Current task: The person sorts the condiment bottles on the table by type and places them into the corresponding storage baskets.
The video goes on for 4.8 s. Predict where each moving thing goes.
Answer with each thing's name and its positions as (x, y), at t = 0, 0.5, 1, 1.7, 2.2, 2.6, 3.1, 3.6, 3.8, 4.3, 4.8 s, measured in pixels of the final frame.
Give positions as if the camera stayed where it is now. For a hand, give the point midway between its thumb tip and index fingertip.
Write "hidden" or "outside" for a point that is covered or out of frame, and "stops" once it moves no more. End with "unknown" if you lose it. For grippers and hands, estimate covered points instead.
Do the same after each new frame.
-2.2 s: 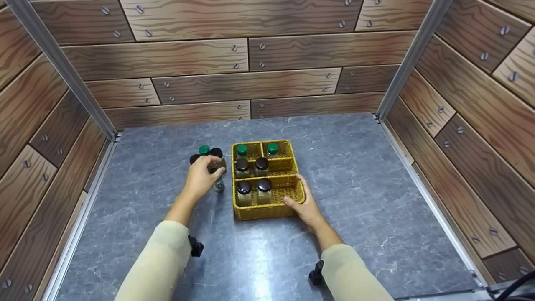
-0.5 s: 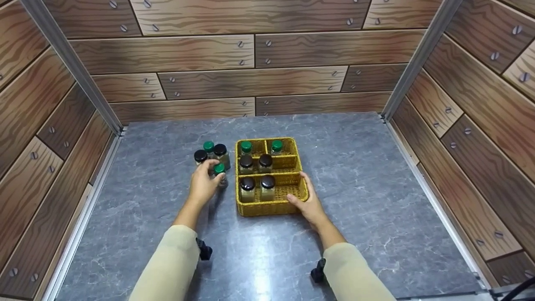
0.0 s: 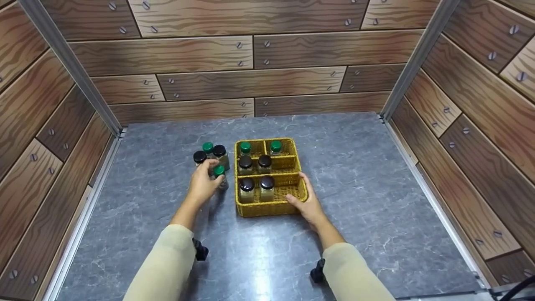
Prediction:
small green-capped spice bottle: (221, 177) (220, 173) (220, 163) (229, 146) (241, 139) (253, 140) (258, 141) (258, 145) (258, 145) stops
left hand: (230, 173) (230, 169) (231, 159) (241, 143) (251, 136) (263, 137) (269, 139) (270, 143) (270, 143) (269, 149) (268, 149)

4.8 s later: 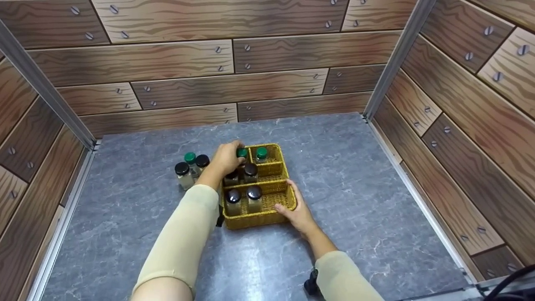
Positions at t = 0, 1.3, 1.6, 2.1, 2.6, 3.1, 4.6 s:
black-lidded jar of pale seasoning: (185, 175) (185, 175) (185, 175) (185, 175) (184, 178) (185, 179) (184, 187)
left hand: (254, 156) (222, 151) (211, 156) (196, 163) (196, 169) (196, 171) (198, 179)

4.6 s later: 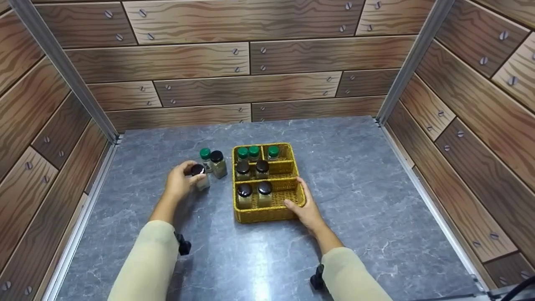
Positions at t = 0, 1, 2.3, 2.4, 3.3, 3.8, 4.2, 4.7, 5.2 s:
black-lidded jar of pale seasoning: (200, 177) (210, 176) (239, 168) (243, 168) (280, 174) (285, 179) (285, 185) (284, 191) (285, 192)
left hand: (212, 173) (223, 173) (252, 165) (256, 165) (292, 169) (297, 175) (297, 183) (296, 190) (295, 190)

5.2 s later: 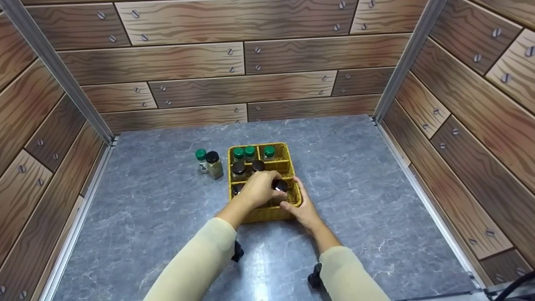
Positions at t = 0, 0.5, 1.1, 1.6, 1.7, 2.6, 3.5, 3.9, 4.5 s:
left hand: (291, 190) (289, 189) (278, 181) (258, 178) (254, 178) (228, 184) (217, 167) (219, 159) (223, 159)

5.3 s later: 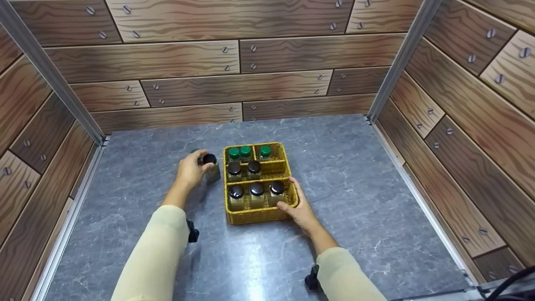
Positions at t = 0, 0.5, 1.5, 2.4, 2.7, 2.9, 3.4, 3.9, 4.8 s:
black-lidded jar of brown seasoning: (211, 167) (212, 168) (212, 169) (211, 171) (212, 169) (210, 168) (213, 163) (218, 156) (262, 155)
left hand: (220, 162) (222, 163) (221, 164) (221, 166) (221, 164) (221, 163) (225, 159) (231, 152) (273, 150)

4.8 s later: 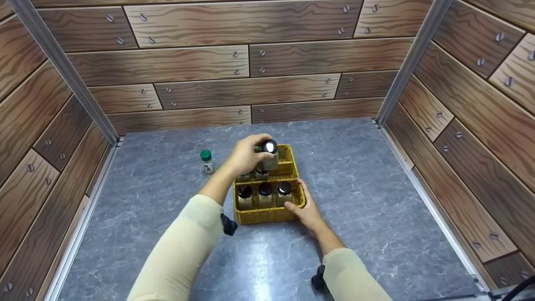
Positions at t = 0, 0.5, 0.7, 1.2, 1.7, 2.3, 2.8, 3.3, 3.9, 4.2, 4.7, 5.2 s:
black-lidded jar of brown seasoning: (270, 156) (283, 162) (282, 165) (280, 168) stops
left hand: (281, 151) (294, 158) (294, 161) (291, 166) (290, 170) (292, 171) (290, 170) (284, 168) (251, 164) (238, 164) (217, 164) (212, 153)

